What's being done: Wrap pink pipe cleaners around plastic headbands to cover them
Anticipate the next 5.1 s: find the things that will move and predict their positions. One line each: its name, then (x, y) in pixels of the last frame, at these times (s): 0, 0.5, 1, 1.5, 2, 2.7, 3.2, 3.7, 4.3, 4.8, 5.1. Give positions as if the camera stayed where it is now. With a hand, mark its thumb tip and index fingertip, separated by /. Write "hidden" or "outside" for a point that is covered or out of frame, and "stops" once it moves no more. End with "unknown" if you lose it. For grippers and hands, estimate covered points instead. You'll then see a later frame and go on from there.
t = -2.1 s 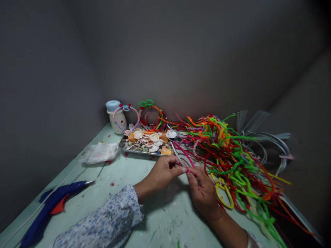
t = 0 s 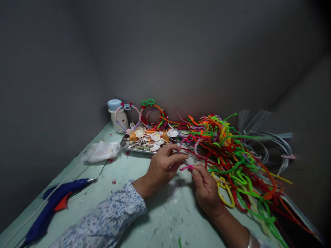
left hand: (182, 161)/(188, 157) (187, 168)/(190, 162) (188, 169)/(189, 164) (190, 169)/(188, 164) (191, 170)/(187, 166) (189, 171)/(188, 167) (189, 169)/(188, 165) (186, 165)/(185, 167) (185, 167)/(183, 171) (186, 167)/(183, 172) (184, 167)/(181, 170)
right hand: (194, 171)/(187, 170) (194, 173)/(187, 171) (194, 174)/(186, 173) (193, 173)/(186, 171) (193, 174)/(186, 173) (191, 174)/(185, 172) (191, 173)/(185, 173) (189, 170)/(185, 171) (186, 172)/(183, 178) (187, 173)/(184, 179) (186, 173)/(182, 175)

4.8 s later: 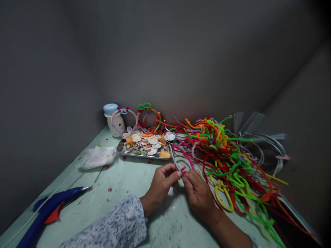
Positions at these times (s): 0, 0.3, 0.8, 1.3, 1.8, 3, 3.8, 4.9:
left hand: (183, 172)/(181, 177) (181, 171)/(179, 175) (176, 174)/(173, 175) (174, 174)/(173, 175) (175, 173)/(172, 179) (184, 171)/(190, 173) (184, 170)/(182, 176) (184, 167)/(178, 175)
right hand: (185, 178)/(182, 184) (184, 178)/(179, 180) (181, 179)/(177, 177) (181, 179)/(177, 178) (182, 181)/(176, 177) (189, 181)/(183, 181) (188, 180)/(181, 178) (187, 179)/(182, 178)

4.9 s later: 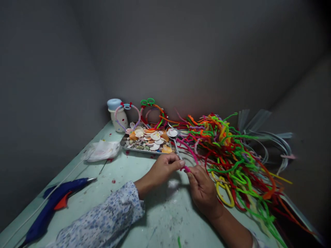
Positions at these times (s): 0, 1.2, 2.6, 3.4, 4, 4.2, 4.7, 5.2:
left hand: (186, 162)/(180, 169) (186, 163)/(182, 170) (189, 172)/(190, 172) (190, 171)/(190, 173) (189, 169)/(189, 171) (188, 168)/(188, 170) (190, 168)/(187, 169) (190, 167)/(187, 168)

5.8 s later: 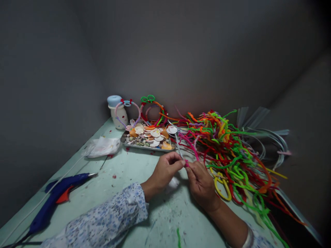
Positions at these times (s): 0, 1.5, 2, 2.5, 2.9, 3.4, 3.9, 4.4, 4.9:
left hand: (187, 161)/(184, 164) (182, 165)/(188, 164) (185, 165)/(189, 164) (187, 163)/(188, 165) (185, 162)/(185, 165) (187, 162)/(186, 162) (185, 162)/(182, 166) (184, 162)/(181, 167) (183, 160)/(185, 155)

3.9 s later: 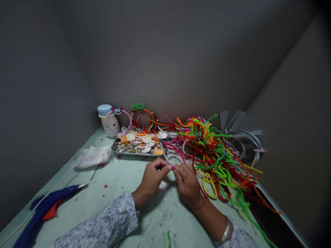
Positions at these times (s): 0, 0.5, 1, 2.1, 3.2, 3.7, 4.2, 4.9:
headband wrapped in pink pipe cleaner: (174, 156) (173, 155) (174, 155) (172, 154) (171, 155) (171, 154) (174, 153) (171, 164)
left hand: (172, 166)/(170, 170) (171, 166)/(169, 171) (170, 164)/(172, 159) (169, 163)/(169, 168) (170, 163)/(169, 167) (169, 162)/(167, 168) (168, 160)/(170, 158) (160, 151)/(160, 150)
right hand: (175, 171)/(170, 171) (174, 172)/(169, 171) (179, 170)/(174, 170) (178, 170)/(174, 168) (177, 170)/(175, 167) (176, 170)/(172, 167) (184, 166)/(181, 163) (187, 162)/(184, 159)

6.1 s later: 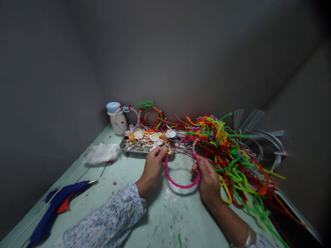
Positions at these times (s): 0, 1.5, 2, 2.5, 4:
headband wrapped in pink pipe cleaner: (183, 174) (186, 172) (184, 165) stops
left hand: (168, 148)/(168, 153) (173, 160)/(175, 160) (168, 157)/(170, 156) (171, 160)/(173, 163) (170, 160)/(172, 162)

